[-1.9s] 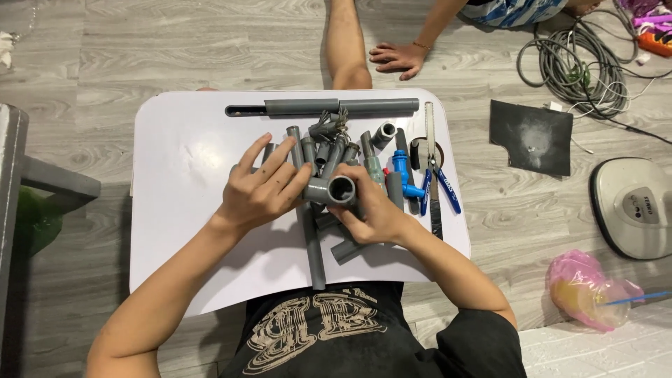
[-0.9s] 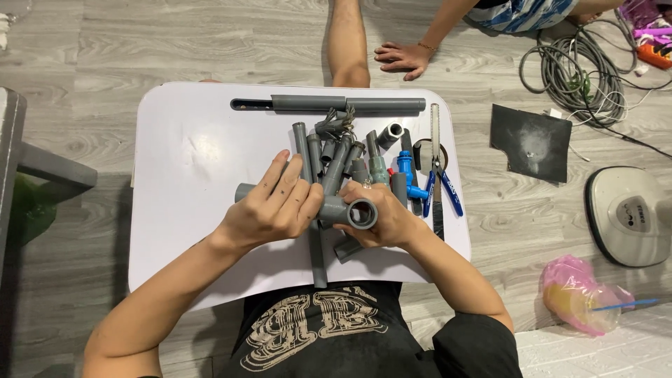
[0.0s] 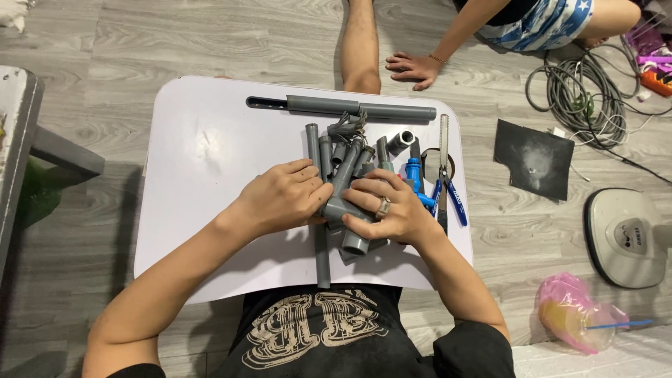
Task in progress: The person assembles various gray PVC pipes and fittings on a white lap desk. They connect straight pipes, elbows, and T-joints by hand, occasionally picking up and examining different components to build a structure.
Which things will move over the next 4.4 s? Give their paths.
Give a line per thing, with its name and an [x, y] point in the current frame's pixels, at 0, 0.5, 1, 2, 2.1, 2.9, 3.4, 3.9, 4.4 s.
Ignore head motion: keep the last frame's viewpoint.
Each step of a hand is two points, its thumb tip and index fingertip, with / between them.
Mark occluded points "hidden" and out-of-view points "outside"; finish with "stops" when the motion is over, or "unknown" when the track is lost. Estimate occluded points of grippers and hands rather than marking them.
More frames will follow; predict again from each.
gray PVC T-joint: [353, 223] [344, 214] [360, 217] [435, 122] [435, 123] [437, 130] stops
gray PVC T-joint with short pipe inserted: [297, 207] [304, 213] [294, 202] [274, 179] [274, 180] [294, 180] [343, 175] [356, 171] [358, 170]
left hand: [325, 209]/[318, 188] [330, 229]/[336, 200] [323, 205]/[337, 180] [288, 133]/[294, 134] [288, 134]/[294, 135] [294, 139]/[300, 134] [310, 163]/[309, 145] [325, 175]/[327, 150] [329, 167]/[325, 145]
right hand: [348, 214]/[342, 218] [357, 224]/[340, 239] [369, 205]/[345, 200] [429, 136]/[444, 112] [431, 138]/[445, 113] [433, 130]/[455, 106] [352, 212]/[364, 149] [362, 189]/[369, 163] [364, 192]/[369, 164]

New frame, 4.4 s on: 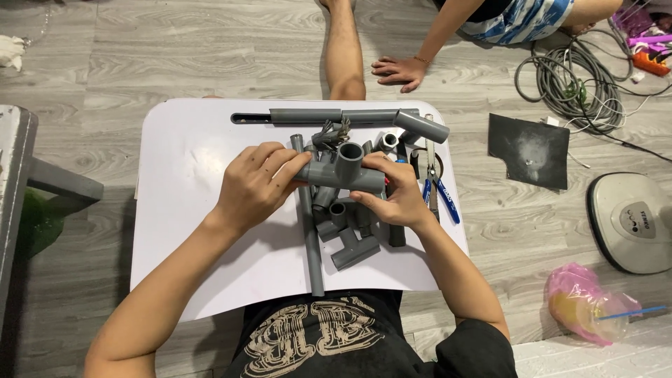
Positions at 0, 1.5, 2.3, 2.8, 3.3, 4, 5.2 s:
gray PVC T-joint with short pipe inserted: [342, 173] [315, 194] [315, 197] [326, 182] [262, 149] [259, 163] [250, 157]
left hand: [313, 172]/[307, 152] [290, 164]/[278, 177] [306, 188]/[316, 163] [289, 164]/[312, 155] [259, 128]/[270, 127] [255, 145]/[262, 151] [321, 210]/[320, 191]
right hand: [351, 194]/[353, 167] [320, 214]/[327, 186] [336, 188]/[321, 182] [338, 189]/[337, 172] [341, 183]/[345, 161] [342, 179]/[334, 167] [367, 157]/[358, 152]

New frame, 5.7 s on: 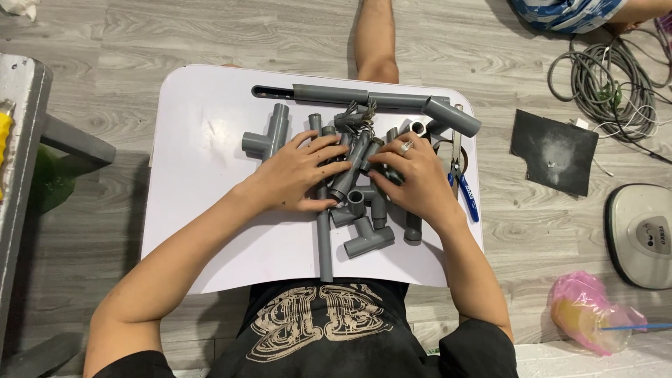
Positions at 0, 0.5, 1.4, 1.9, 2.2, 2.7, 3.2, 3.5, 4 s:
short gray pipe with splayed spiky end: [355, 118] [355, 118] [356, 116] [363, 109] [385, 103] [390, 105] [389, 116] [388, 116] [386, 120]
short gray pipe with splayed spiky end: [348, 136] [348, 136] [348, 136] [348, 136] [348, 136] [348, 136] [341, 126] stops
left hand: [335, 201]/[347, 165] [335, 200]/[345, 165] [338, 199]/[344, 159] [338, 198]/[344, 158] [338, 199]/[342, 160] [338, 197]/[343, 157] [346, 196]/[358, 145] stops
right hand: [372, 170]/[371, 162] [369, 168]/[367, 153] [355, 167]/[361, 134] [358, 161]/[378, 116] [378, 147]/[405, 110] [380, 145]/[405, 110] [378, 146]/[401, 111] [382, 145]/[389, 121] [375, 151]/[380, 142]

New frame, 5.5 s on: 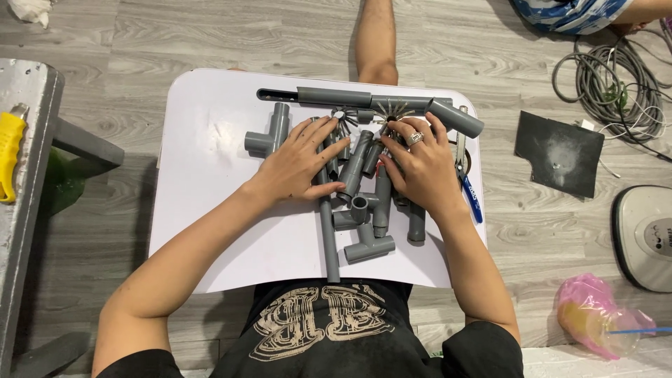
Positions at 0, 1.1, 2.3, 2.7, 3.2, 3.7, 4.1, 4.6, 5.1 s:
short gray pipe with splayed spiky end: [391, 118] [374, 120] [389, 119] [407, 118] [414, 120] [413, 122] [415, 122] [416, 124] [435, 125]
left hand: [346, 187]/[350, 138] [346, 187]/[349, 144] [339, 169]/[343, 133] stops

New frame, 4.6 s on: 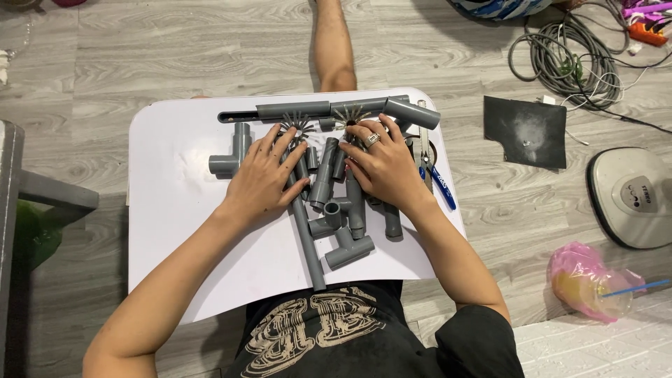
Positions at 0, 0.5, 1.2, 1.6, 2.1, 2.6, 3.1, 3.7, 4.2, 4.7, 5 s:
short gray pipe with splayed spiky end: [350, 122] [350, 118] [350, 119] [331, 127] stops
left hand: [309, 179]/[305, 144] [308, 177]/[304, 142] [307, 176]/[304, 143] [306, 176]/[302, 143] [306, 176]/[301, 144] [306, 176]/[301, 144] [306, 176]/[301, 144] [307, 176]/[302, 145] [306, 188]/[309, 177] [311, 187]/[312, 187] [314, 185]/[314, 185]
right hand: [346, 157]/[342, 147] [345, 153]/[339, 135] [346, 154]/[342, 132] [435, 118]/[419, 119] [463, 131]/[449, 127] [464, 118]/[435, 136] [452, 118]/[426, 139] [453, 115]/[428, 150] [345, 198]/[330, 197] [360, 157]/[329, 203] [354, 171]/[332, 202]

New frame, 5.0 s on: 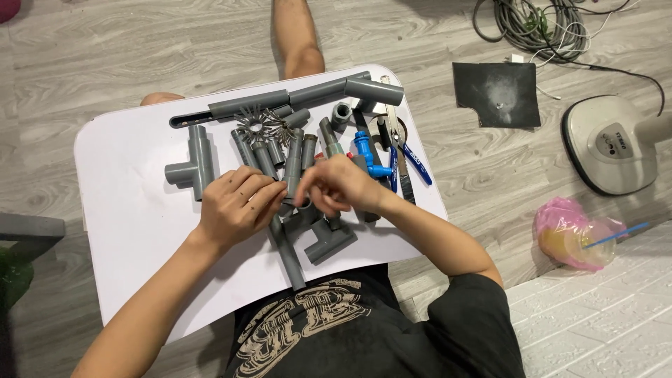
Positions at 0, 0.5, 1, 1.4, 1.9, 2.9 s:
left hand: [280, 185]/[280, 185] [278, 180]/[277, 181] [252, 172]/[257, 170] [251, 173]/[258, 168] [247, 172]/[260, 169] [236, 164]/[253, 159]
right hand: [319, 164]/[302, 200] [303, 172]/[305, 176] [307, 184]/[310, 178] stops

